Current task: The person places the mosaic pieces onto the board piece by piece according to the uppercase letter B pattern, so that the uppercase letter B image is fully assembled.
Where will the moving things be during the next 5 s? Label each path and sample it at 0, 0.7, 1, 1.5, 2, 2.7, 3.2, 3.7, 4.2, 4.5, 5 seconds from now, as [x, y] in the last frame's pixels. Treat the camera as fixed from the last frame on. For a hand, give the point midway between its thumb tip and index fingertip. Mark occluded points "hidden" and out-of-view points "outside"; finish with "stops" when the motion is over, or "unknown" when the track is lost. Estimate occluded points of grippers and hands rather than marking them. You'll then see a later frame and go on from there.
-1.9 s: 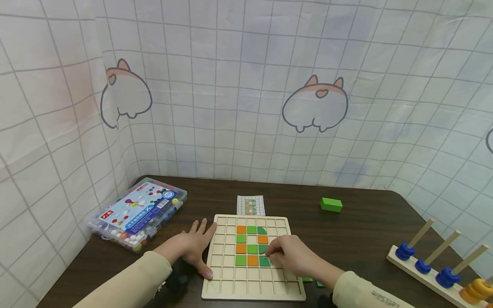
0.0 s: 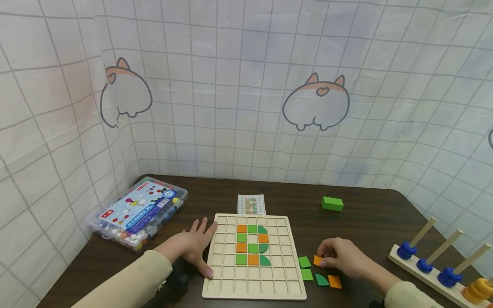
orange square tile: [318, 261] [317, 253] [304, 249] [268, 264] [245, 269] [241, 272] stops
right hand: [314, 258] [313, 252] [299, 248] [266, 262] [245, 268] [241, 270] [241, 268] [241, 268] [261, 256] [292, 250] [318, 256]

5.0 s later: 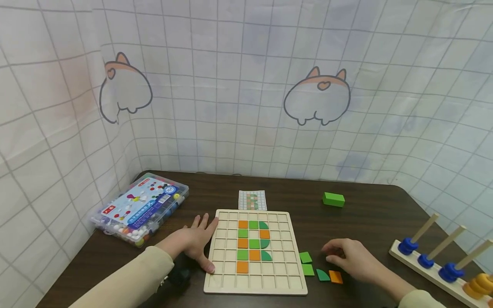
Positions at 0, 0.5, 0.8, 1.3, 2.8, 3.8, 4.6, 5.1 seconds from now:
light green square tile: [305, 258] [305, 257] [305, 255] [308, 251] [242, 281] stops
right hand: [319, 252] [304, 254] [304, 253] [305, 250] [245, 280] [242, 277] [291, 251] [329, 258]

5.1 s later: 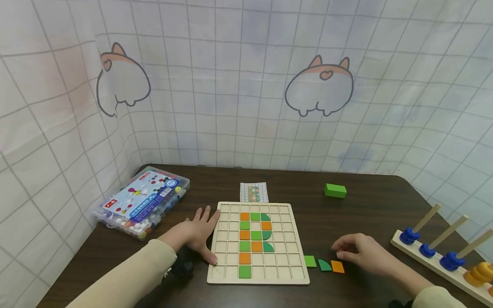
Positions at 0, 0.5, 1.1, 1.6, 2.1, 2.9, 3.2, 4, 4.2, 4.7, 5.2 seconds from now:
orange square tile: [337, 267] [337, 266] [331, 248] [291, 254] [264, 267] [258, 273] stops
right hand: [330, 249] [332, 261] [327, 247] [289, 253] [264, 266] [259, 272] [258, 270] [258, 269] [258, 270] [258, 268] [280, 256]

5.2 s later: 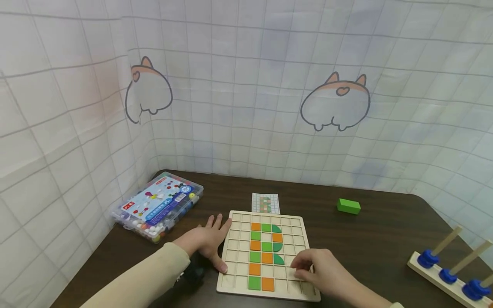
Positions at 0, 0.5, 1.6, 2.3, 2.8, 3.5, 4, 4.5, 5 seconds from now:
light green square tile: [322, 277] [322, 277] [322, 277] [322, 277] [323, 274] [304, 266] [284, 270] [281, 270] [279, 271]
right hand: [290, 269] [321, 260] [326, 273] [317, 273] [319, 272] [301, 265] [282, 268] stops

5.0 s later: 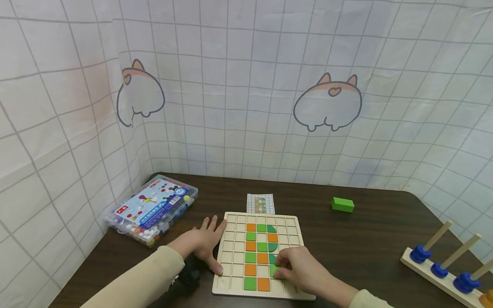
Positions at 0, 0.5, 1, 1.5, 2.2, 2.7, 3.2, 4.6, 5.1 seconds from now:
dark green quarter-circle tile: [330, 279] [330, 279] [330, 279] [330, 279] [330, 279] [330, 279] [329, 279] [283, 273] [284, 275]
right hand: [273, 269] [273, 267] [273, 268] [279, 256] [287, 253] [323, 263] [324, 275] [282, 268] [280, 265]

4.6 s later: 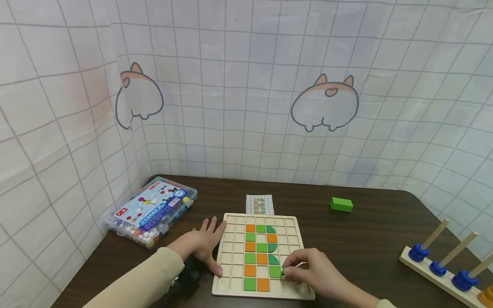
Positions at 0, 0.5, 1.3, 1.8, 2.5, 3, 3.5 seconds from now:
dark green quarter-circle tile: [283, 273] [283, 275] [277, 285] stops
right hand: [282, 268] [280, 265] [276, 277] stops

